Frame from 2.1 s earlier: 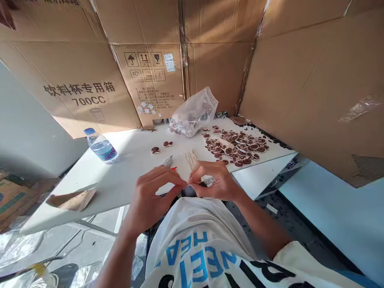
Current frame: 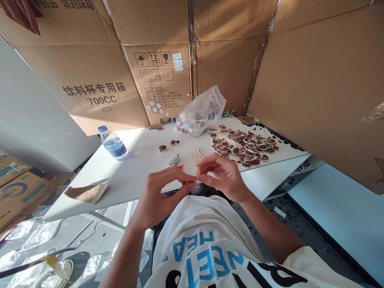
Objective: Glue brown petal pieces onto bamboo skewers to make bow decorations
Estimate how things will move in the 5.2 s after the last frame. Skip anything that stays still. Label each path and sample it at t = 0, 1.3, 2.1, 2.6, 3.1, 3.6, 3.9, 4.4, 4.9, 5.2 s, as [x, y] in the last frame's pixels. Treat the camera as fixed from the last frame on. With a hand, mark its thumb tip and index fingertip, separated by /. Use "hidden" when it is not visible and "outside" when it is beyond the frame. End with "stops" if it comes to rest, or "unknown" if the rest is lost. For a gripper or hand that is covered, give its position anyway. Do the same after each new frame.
small cream cord bow: [197, 178] [192, 178] [193, 177] [192, 178] [190, 175] [191, 174] [191, 173] [195, 173] [195, 172] [189, 169]
left hand: [193, 184]/[196, 183] [195, 181]/[191, 177] [191, 177]/[193, 178] [189, 175]/[190, 178] [188, 174]/[189, 176] [193, 176]/[193, 178] [193, 175]/[194, 177] [193, 173]/[193, 177] [194, 172]/[196, 177] [188, 168]/[190, 174]
right hand: [198, 180]/[199, 168] [197, 178]/[197, 175] [194, 182]/[195, 177] [195, 181]/[196, 178] [195, 178]/[192, 173] [196, 175]/[194, 172] [196, 176]/[191, 174] [195, 173]/[202, 164] [197, 173]/[198, 170] [200, 171]/[197, 172]

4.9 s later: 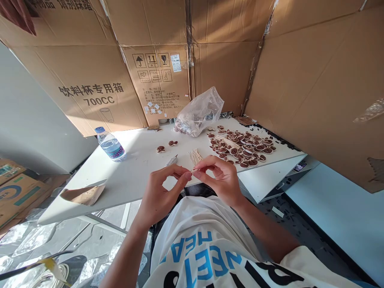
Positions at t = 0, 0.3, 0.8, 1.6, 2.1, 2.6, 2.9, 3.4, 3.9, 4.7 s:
small cream cord bow: [193, 173] [187, 170] [189, 171] [188, 170] [161, 161] [152, 159] [149, 159] [161, 164] [159, 158] [161, 157]
brown three-lobed petal piece: [173, 143] [173, 143] [173, 143] [173, 143] [173, 143] [171, 140] [171, 139] [156, 161] [153, 153] [157, 151]
white hot glue gun: [173, 162] [173, 162] [173, 162] [173, 162] [173, 162] [173, 162] [173, 162] [173, 162] [172, 172] [206, 153]
left hand: [192, 173]/[194, 178] [186, 169]/[188, 175] [188, 170]/[189, 177] [188, 172]/[189, 175] [160, 161]/[160, 164] [150, 160]/[151, 163] [148, 158]/[149, 162] [162, 163]/[162, 167] [158, 159]/[159, 160] [160, 158]/[160, 159]
right hand: [195, 174]/[196, 170] [198, 172]/[195, 173] [195, 174]/[191, 177] [190, 177]/[189, 180] [186, 160]/[186, 161] unknown

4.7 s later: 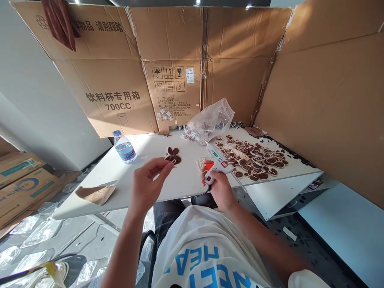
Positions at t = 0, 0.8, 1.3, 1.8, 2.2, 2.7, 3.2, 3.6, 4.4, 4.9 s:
small cream cord bow: [174, 162] [179, 166] [179, 167] [179, 167] [179, 166] [177, 166] [177, 166] [180, 166] [192, 174] [202, 178]
brown three-lobed petal piece: [173, 157] [174, 160] [175, 161] [174, 161] [174, 161] [173, 160] [174, 161] [180, 161] [193, 170] [202, 172]
white hot glue gun: [217, 162] [202, 175] [202, 175] [203, 174] [202, 174] [202, 175] [197, 180] [184, 178] [182, 169] [182, 169]
left hand: [174, 164]/[173, 164] [177, 168]/[179, 169] [177, 169]/[179, 170] [178, 169]/[179, 170] [178, 169]/[179, 170] [175, 168]/[177, 168] [177, 169]/[176, 171] [181, 169]/[180, 171] [193, 177]/[192, 180] [200, 182]/[201, 182]
right hand: [211, 169]/[202, 166] [199, 183]/[193, 183] [199, 183]/[194, 186] [199, 183]/[194, 186] [198, 183]/[194, 186] [200, 182]/[195, 186] [196, 182]/[191, 175] [189, 182]/[185, 176] [201, 173]/[194, 172] [205, 175]/[206, 179]

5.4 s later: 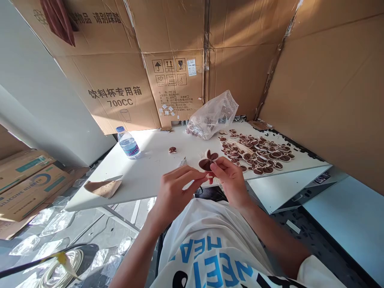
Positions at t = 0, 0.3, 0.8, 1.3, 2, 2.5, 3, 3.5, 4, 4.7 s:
brown three-lobed petal piece: [208, 162] [205, 164] [206, 163] [206, 167] [205, 170] [203, 170] [201, 169] [200, 169] [199, 171] [204, 179]
left hand: [206, 180]/[209, 179] [205, 178]/[206, 178] [201, 175]/[205, 175] [201, 174]/[199, 172] [202, 175]/[198, 172] [202, 175]/[197, 169] [200, 175]/[196, 168] [202, 175]/[197, 167] [202, 175]/[197, 170] [205, 178]/[204, 180]
right hand: [211, 165]/[211, 168] [207, 169]/[209, 172] [208, 170]/[208, 171] [208, 173]/[206, 171] [208, 175]/[202, 170] [208, 175]/[202, 168] [207, 175]/[201, 168] [207, 176]/[201, 174] [208, 176]/[203, 180] [208, 178]/[205, 169]

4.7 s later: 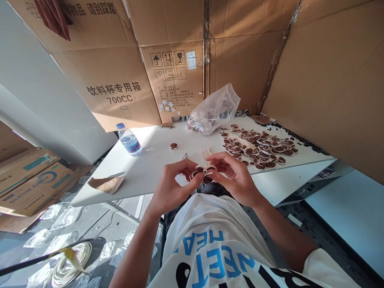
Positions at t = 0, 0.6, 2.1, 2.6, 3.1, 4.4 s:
brown three-lobed petal piece: [204, 174] [205, 175] [200, 168] [202, 165] stops
left hand: [205, 173]/[204, 175] [207, 175]/[206, 179] [202, 169]/[203, 172] [183, 169]/[190, 151] [198, 169]/[197, 160] [200, 167]/[202, 168]
right hand: [209, 172]/[206, 164] [210, 167]/[211, 166] [208, 172]/[208, 172] [211, 168]/[211, 170] [211, 169]/[211, 171] [207, 172]/[210, 163]

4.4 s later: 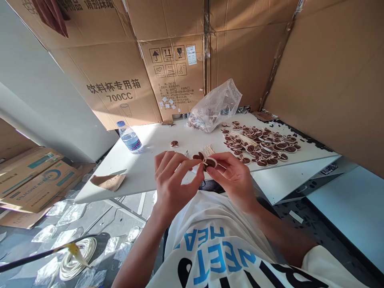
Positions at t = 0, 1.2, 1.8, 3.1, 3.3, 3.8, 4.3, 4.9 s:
small cream cord bow: [204, 162] [202, 162] [204, 161] [204, 165] [203, 167] [202, 170] [205, 167] [200, 167]
brown three-lobed petal piece: [205, 162] [202, 162] [204, 160] [205, 165] [204, 168] [201, 171] [204, 166] [200, 168]
left hand: [200, 164]/[203, 165] [201, 165]/[202, 173] [200, 167]/[206, 169] [200, 166]/[199, 159] [204, 169]/[202, 170] [203, 172]/[204, 174] [206, 170]/[205, 171] [201, 172]/[203, 172]
right hand: [208, 169]/[211, 160] [206, 171]/[207, 164] [208, 168]/[209, 162] [211, 168]/[211, 161] [210, 168]/[209, 161] [207, 170]/[209, 161] [213, 166]/[213, 163] [210, 171]/[207, 171]

